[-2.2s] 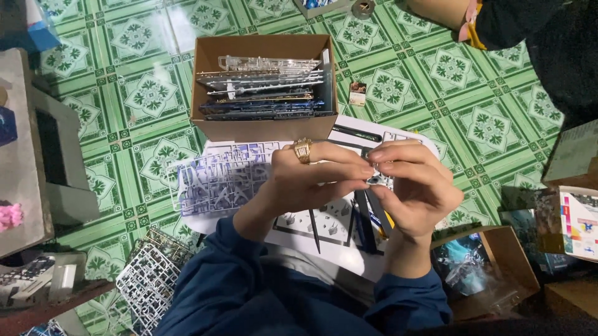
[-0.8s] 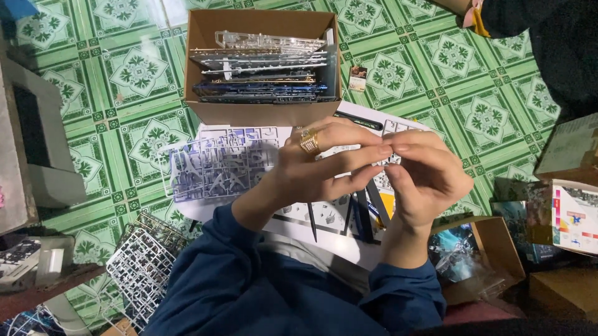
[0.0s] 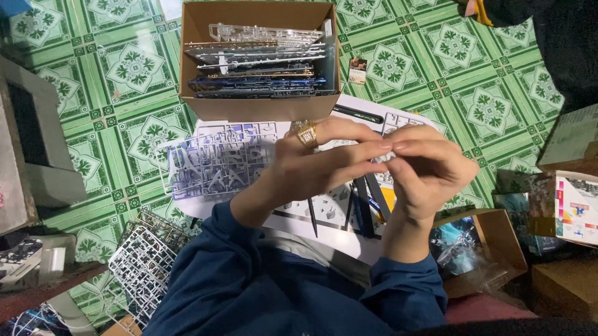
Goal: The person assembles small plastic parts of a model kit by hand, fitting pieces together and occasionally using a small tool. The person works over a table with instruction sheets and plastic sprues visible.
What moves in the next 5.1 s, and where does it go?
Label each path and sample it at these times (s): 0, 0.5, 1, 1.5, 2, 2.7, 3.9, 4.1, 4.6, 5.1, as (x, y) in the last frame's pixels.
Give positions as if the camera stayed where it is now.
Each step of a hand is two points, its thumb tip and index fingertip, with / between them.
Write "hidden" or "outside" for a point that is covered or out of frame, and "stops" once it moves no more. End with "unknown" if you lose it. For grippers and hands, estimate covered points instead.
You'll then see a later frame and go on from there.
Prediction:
small white and grey model assembly: (384, 156) (310, 153) (296, 174) (312, 173) (342, 161) (358, 153) (358, 153) (361, 159) (363, 176) (364, 185)
left hand: (386, 174)/(389, 149) (312, 161)/(307, 143) (288, 178)/(297, 168) (306, 181)/(313, 164) (330, 171)/(339, 151) (354, 165)/(353, 141) (350, 166)/(351, 148) (352, 167)/(353, 155) (353, 181)/(354, 170) (353, 191)/(352, 179)
right hand: (392, 157)/(401, 142) (357, 164)/(354, 160) (324, 195)/(320, 188) (348, 180)/(348, 175) (359, 166)/(365, 156) (366, 158)/(376, 152) (361, 161)/(372, 154) (363, 166)/(384, 155) (363, 179)/(377, 160) (354, 189)/(365, 165)

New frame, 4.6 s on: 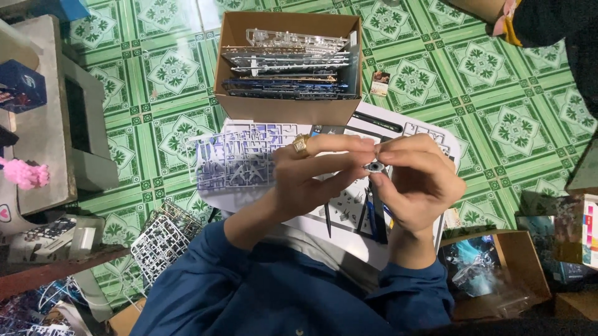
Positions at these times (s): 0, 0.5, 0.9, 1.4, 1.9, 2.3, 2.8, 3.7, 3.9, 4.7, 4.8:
small white and grey model assembly: (374, 166) (374, 174) (372, 163) (372, 146) (348, 136) (331, 145) (373, 169) (368, 196) (360, 198) (382, 165) (403, 151)
left hand: (364, 171)/(365, 158) (363, 180)/(362, 166) (363, 174)/(361, 155) (361, 155)/(362, 143) (337, 147)/(339, 132) (321, 152)/(324, 137) (329, 206)/(334, 194) (346, 202)/(351, 182) (349, 204)/(354, 188) (267, 159)/(269, 146) (252, 145)/(253, 134)
right hand: (373, 170)/(387, 152) (364, 178)/(376, 155) (369, 172)/(376, 151) (377, 151)/(372, 139) (353, 142)/(349, 134) (339, 150)/(333, 142) (383, 172)/(371, 162) (366, 202)/(374, 193) (358, 204)/(368, 195) (381, 170)/(380, 159) (403, 157)/(405, 144)

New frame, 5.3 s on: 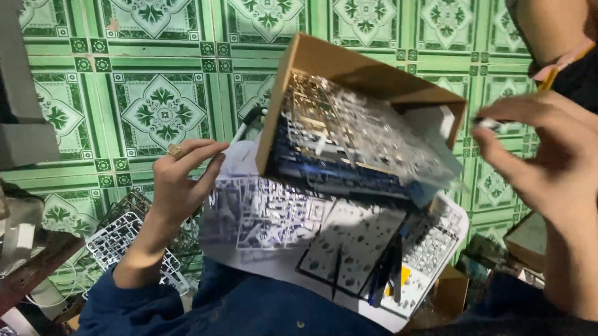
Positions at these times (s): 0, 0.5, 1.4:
cardboard box of sprues: (360, 121) (358, 135) (364, 147)
left hand: (223, 157)/(224, 143) (211, 151)/(211, 139) (212, 161)/(214, 150)
right hand: (477, 132)/(490, 119) (336, 101)/(314, 91) (332, 92)/(324, 84)

